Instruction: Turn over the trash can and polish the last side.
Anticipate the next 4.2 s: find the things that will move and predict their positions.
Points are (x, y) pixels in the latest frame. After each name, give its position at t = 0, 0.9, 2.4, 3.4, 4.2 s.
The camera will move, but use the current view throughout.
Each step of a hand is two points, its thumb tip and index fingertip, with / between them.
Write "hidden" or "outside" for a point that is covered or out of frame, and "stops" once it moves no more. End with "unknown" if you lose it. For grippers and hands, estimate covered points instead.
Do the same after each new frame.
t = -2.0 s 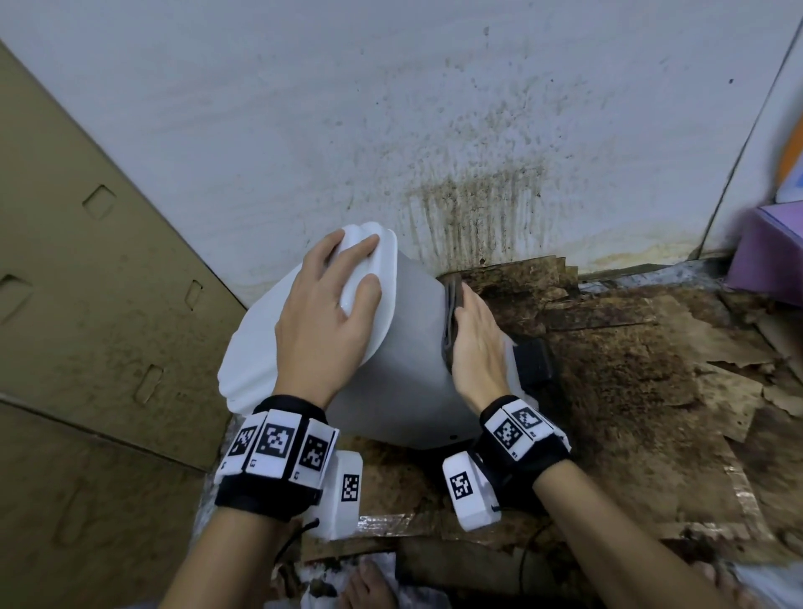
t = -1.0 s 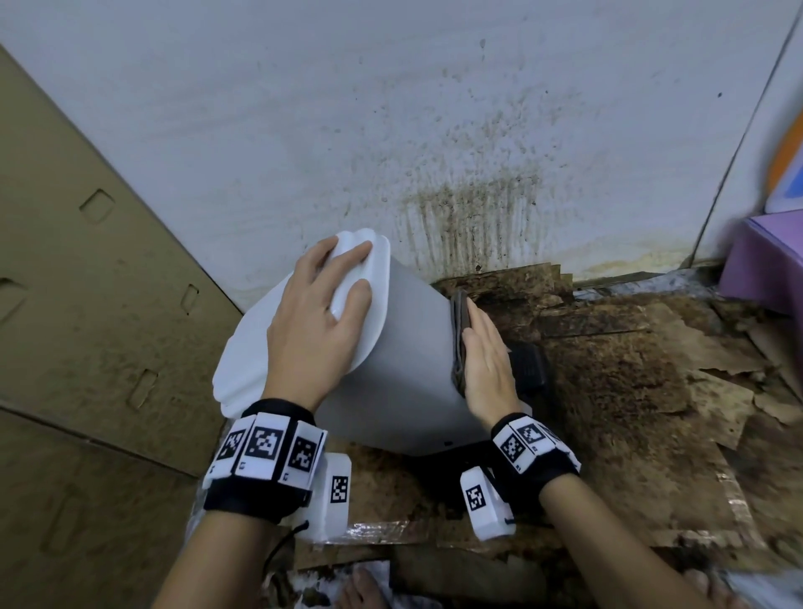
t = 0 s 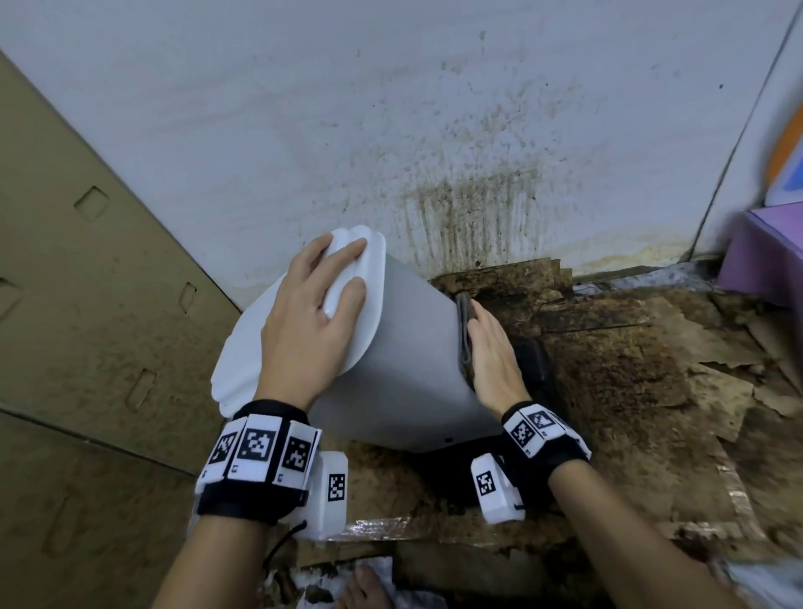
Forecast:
dark folded sandpaper: (464, 337) (404, 312) (394, 299) (404, 283) (469, 332)
left hand: (351, 279)/(363, 241) (368, 278)/(375, 241) (366, 275)/(374, 241) (369, 281)/(378, 245) (368, 281)/(377, 245)
right hand: (474, 321)/(471, 298) (425, 305)/(423, 262) (417, 272)/(407, 237) (412, 262)/(401, 233) (479, 317)/(470, 297)

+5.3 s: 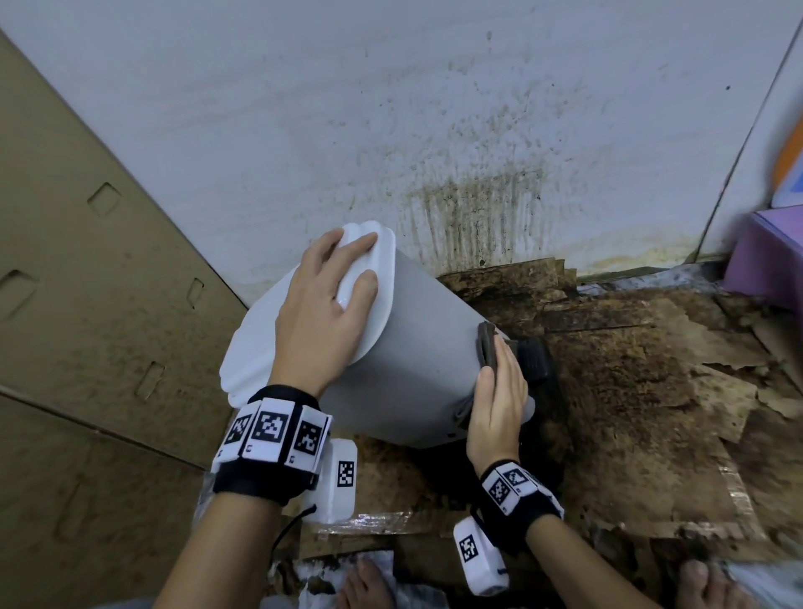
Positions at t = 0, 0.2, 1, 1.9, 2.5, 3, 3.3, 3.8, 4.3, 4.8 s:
gray trash can with white lid: (376, 344) (374, 344) (374, 341) (395, 344) (461, 355) (468, 356) (471, 365) (481, 379) (483, 378) (486, 359)
dark folded sandpaper: (481, 364) (469, 358) (439, 337) (459, 288) (593, 296) (603, 322) (575, 388) (601, 362) (597, 334) (582, 394)
left hand: (362, 271)/(374, 237) (359, 272)/(370, 236) (363, 267)/(372, 233) (418, 260)/(417, 231) (349, 311)/(291, 303) (379, 309)/(321, 299) (382, 283)/(340, 272) (401, 328)/(345, 316) (470, 358)/(386, 330) (440, 325)/(418, 288)
right hand: (491, 370)/(498, 338) (484, 358)/(487, 329) (446, 342)/(449, 309) (480, 229)/(460, 272) (548, 270)/(566, 251) (547, 294)/(589, 274) (531, 367)/(628, 353) (607, 325)/(629, 306) (551, 316)/(549, 291) (544, 359)/(595, 336)

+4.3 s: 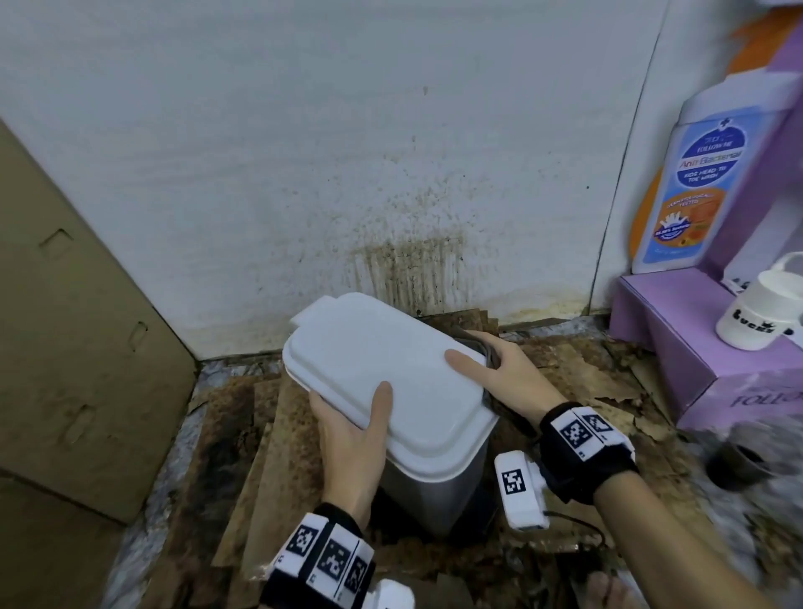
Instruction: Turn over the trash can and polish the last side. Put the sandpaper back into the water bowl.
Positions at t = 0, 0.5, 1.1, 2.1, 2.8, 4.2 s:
dark folded sandpaper: (483, 364) (471, 411) (476, 388) (385, 392) (426, 385) outside
left hand: (385, 383)/(320, 364) (364, 358)/(349, 329) (355, 354)/(340, 331) (357, 359)/(355, 341) (377, 350)/(370, 355) outside
right hand: (448, 350)/(451, 332) (440, 382)/(483, 366) (475, 375)/(473, 347) (399, 387)/(379, 361) (474, 351)/(485, 371) outside

